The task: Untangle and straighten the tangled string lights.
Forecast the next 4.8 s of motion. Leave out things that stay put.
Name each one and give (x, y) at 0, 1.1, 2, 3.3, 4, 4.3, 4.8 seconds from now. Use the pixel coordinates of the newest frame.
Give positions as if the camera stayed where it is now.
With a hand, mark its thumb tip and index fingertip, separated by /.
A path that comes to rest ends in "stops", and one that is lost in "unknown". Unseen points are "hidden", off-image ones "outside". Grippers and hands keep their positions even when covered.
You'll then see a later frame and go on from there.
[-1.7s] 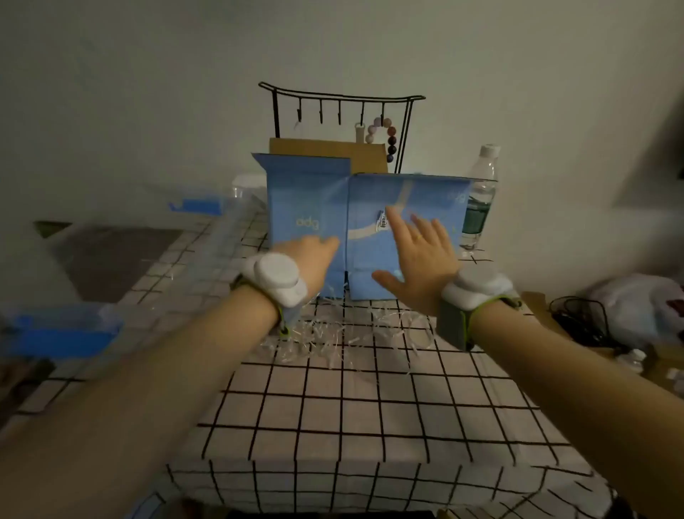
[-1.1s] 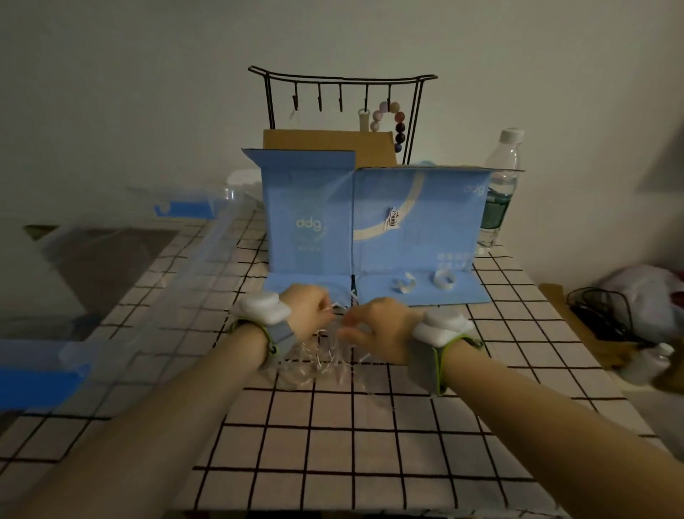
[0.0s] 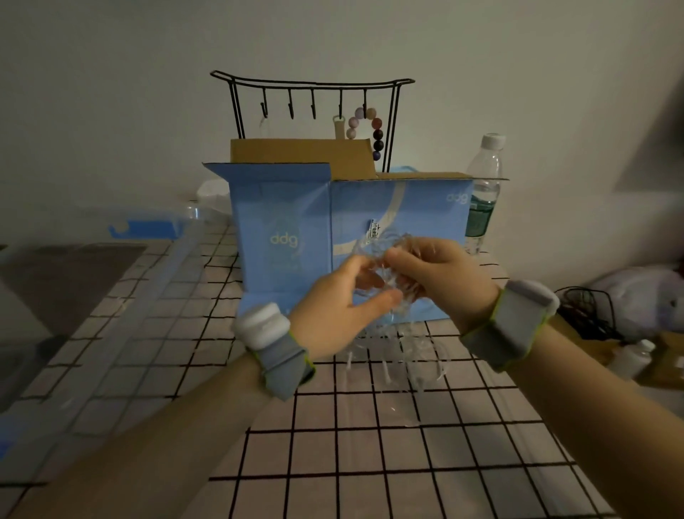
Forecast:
clear string lights: (391, 316) (399, 338) (355, 334) (362, 342) (372, 333) (373, 326) (371, 346)
left hand: (396, 289)/(388, 269) (400, 351)/(388, 298) (346, 238)/(349, 264) (316, 258)/(312, 234) (272, 290)/(276, 275) (281, 255)/(296, 284) (341, 279)/(360, 264)
right hand: (385, 248)/(385, 272) (425, 224)/(403, 209) (339, 267)/(345, 253) (431, 223)/(402, 247) (513, 193)/(509, 220) (509, 219)/(498, 232) (344, 298)/(359, 244)

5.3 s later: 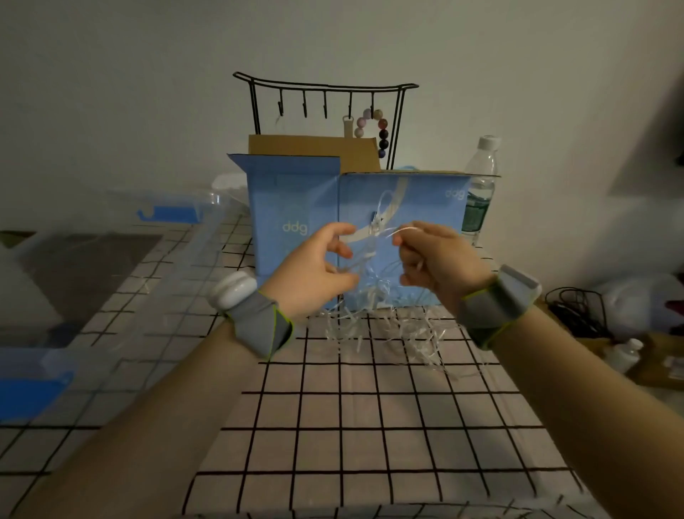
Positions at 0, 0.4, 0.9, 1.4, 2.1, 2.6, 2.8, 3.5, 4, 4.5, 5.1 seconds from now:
clear string lights: (379, 305) (397, 299) (393, 312) (384, 317) (425, 292) (418, 296) (410, 301) (402, 297) (403, 306) (400, 311) (394, 298)
left hand: (356, 271)/(360, 228) (301, 249)/(307, 251) (311, 254)/(304, 253) (360, 216)/(385, 201) (279, 167)/(291, 189) (300, 274)/(302, 262) (371, 251)/(369, 206) (313, 216)/(327, 227) (285, 196)/(300, 202) (334, 241)/(334, 202) (368, 246)/(378, 257)
right hand: (398, 233)/(396, 244) (456, 208)/(478, 235) (467, 264)/(469, 269) (350, 255)/(348, 216) (408, 214)/(408, 221) (430, 200)/(419, 218) (409, 206)/(401, 229) (401, 233)/(414, 248) (401, 296)/(415, 258) (400, 259)/(409, 264) (402, 248)/(395, 213)

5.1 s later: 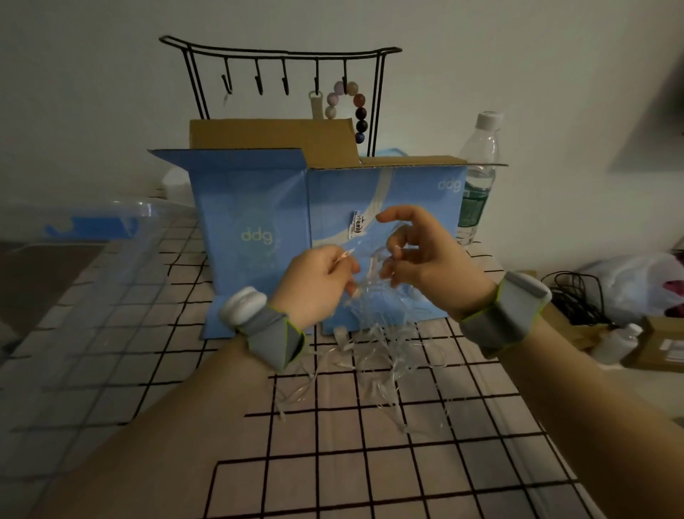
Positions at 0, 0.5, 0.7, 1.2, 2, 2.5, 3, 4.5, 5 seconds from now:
clear string lights: (379, 326) (357, 337) (353, 343) (346, 344) (372, 374) (346, 376) (363, 368) (346, 369) (344, 385)
left hand: (346, 260)/(358, 274) (317, 235)/(325, 241) (304, 246)/(305, 258) (238, 253)/(247, 264) (372, 289)/(385, 309) (298, 177)/(322, 206) (264, 169)/(292, 175) (278, 245)/(303, 262) (304, 263)/(313, 281)
right hand: (388, 263)/(377, 220) (367, 260)/(370, 273) (386, 241)/(386, 253) (486, 167)/(471, 143) (440, 38)/outside (325, 294)/(313, 269) (371, 241)/(371, 269) (389, 215)/(391, 241) (424, 190)/(413, 162)

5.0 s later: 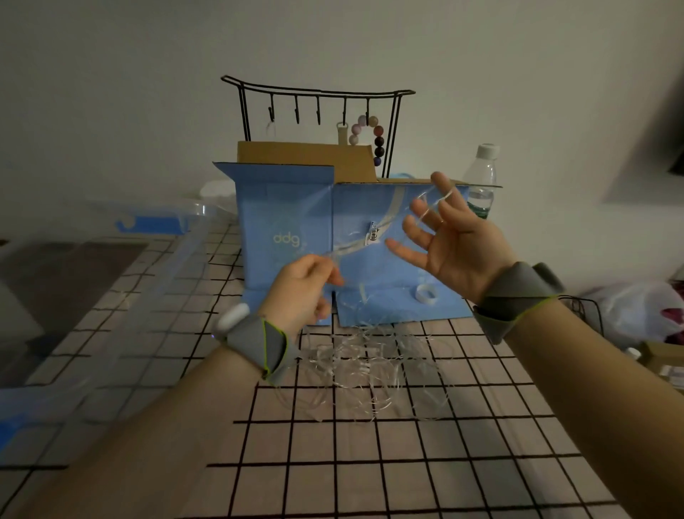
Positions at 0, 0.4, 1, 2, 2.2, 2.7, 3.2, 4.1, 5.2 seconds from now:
clear string lights: (361, 358) (357, 361) (357, 359) (352, 357) (356, 355) (353, 356) (354, 349) (366, 346) (368, 346)
left hand: (331, 258)/(338, 273) (286, 261)/(295, 272) (258, 263)/(265, 267) (353, 182)/(369, 193) (313, 162)/(323, 160) (284, 145)/(320, 184) (296, 186)/(297, 203) (355, 195)/(356, 213) (355, 202)/(356, 233)
right hand: (432, 201)/(423, 178) (432, 236)/(443, 252) (484, 205)/(473, 195) (451, 148)/(410, 145) (452, 185)/(467, 195) (530, 163)/(459, 176) (455, 202)/(456, 244) (392, 233)/(386, 233) (390, 235)/(395, 237)

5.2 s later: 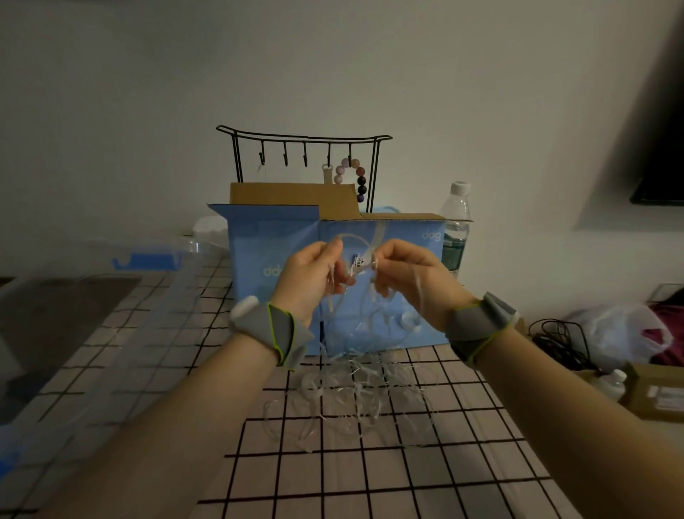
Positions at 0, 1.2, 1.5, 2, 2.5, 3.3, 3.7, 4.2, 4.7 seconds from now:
clear string lights: (353, 375) (355, 363) (359, 358) (350, 366) (351, 374) (352, 369) (353, 372) (348, 373) (351, 369)
left hand: (338, 239)/(339, 267) (339, 294)/(323, 291) (311, 257)/(314, 273) (294, 249)/(297, 255) (330, 256)/(346, 250) (353, 289)/(360, 295) (347, 289)/(355, 288) (309, 280)/(313, 277) (296, 263)/(302, 258)
right hand: (370, 268)/(374, 270) (420, 287)/(425, 292) (455, 261)/(435, 256) (456, 242)/(447, 235) (371, 288)/(360, 288) (375, 292)/(372, 292) (369, 290)/(362, 289) (403, 322)/(390, 304) (351, 282)/(344, 294)

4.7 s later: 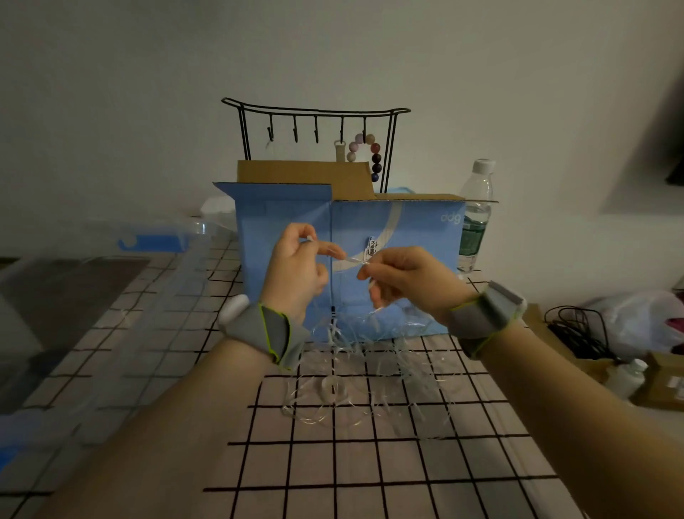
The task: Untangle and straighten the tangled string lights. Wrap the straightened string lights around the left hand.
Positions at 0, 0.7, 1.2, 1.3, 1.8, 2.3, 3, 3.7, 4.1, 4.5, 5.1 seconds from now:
clear string lights: (366, 358) (379, 368) (376, 352) (379, 351) (384, 343) (349, 340) (375, 369) (349, 357) (355, 354) (376, 353) (371, 353)
left hand: (308, 246)/(314, 241) (376, 278)/(378, 277) (315, 259)/(314, 257) (310, 241)/(309, 246) (258, 210)/(271, 225) (258, 231)/(254, 219) (399, 257)/(413, 274) (332, 295)/(321, 289) (323, 251)/(334, 273) (377, 242)/(382, 261) (360, 254)/(371, 265)
right hand: (366, 267)/(359, 280) (368, 256)/(362, 269) (467, 188)/(439, 221) (487, 185)/(445, 231) (513, 201)/(465, 233) (483, 227)/(465, 249) (389, 230)/(391, 236) (478, 248)/(485, 258) (446, 288)/(442, 306) (377, 251)/(368, 236) (388, 264)/(389, 286)

